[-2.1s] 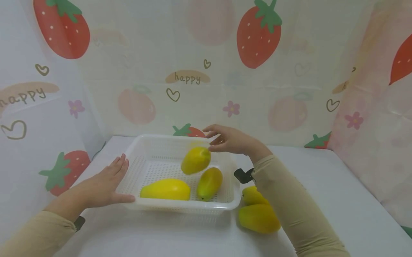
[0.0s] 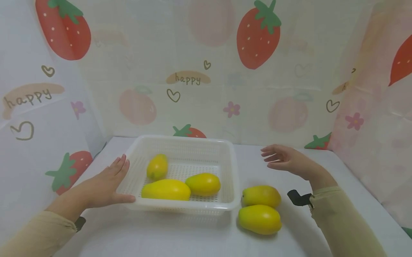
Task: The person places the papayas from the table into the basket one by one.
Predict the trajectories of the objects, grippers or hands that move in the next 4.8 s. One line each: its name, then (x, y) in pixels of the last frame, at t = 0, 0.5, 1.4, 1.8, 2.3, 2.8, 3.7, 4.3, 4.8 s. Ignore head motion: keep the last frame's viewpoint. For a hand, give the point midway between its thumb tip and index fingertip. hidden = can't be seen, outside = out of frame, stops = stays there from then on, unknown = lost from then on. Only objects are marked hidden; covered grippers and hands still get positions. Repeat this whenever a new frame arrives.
yellow papaya: (262, 196) (262, 196) (261, 194) (262, 192) (262, 184) (256, 170) (241, 148) (220, 141) (208, 142)
right hand: (258, 157) (259, 176) (258, 189) (257, 187) (258, 179) (254, 166) (239, 146) (220, 139) (208, 141)

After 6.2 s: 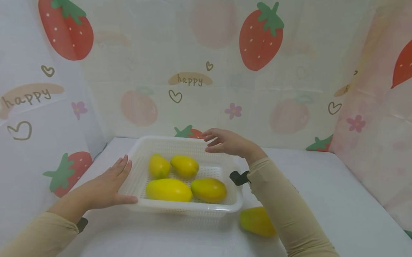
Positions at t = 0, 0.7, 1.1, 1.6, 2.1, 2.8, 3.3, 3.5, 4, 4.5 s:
right hand: (201, 143) (218, 139) (231, 142) (247, 155) (260, 173) (260, 196) (258, 205) stops

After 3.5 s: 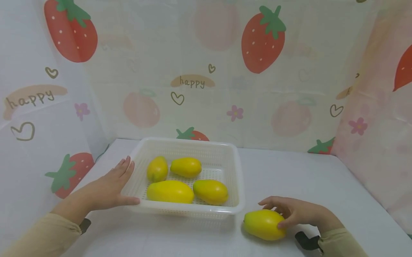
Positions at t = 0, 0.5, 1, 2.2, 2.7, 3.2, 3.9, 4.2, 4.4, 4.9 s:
yellow papaya: (265, 225) (262, 221) (262, 221) (270, 190) (264, 170) (247, 153) (223, 145) (219, 144) (217, 146) (207, 173)
right hand: (261, 208) (261, 209) (260, 209) (268, 183) (263, 165) (246, 151) (224, 142) (220, 141) stops

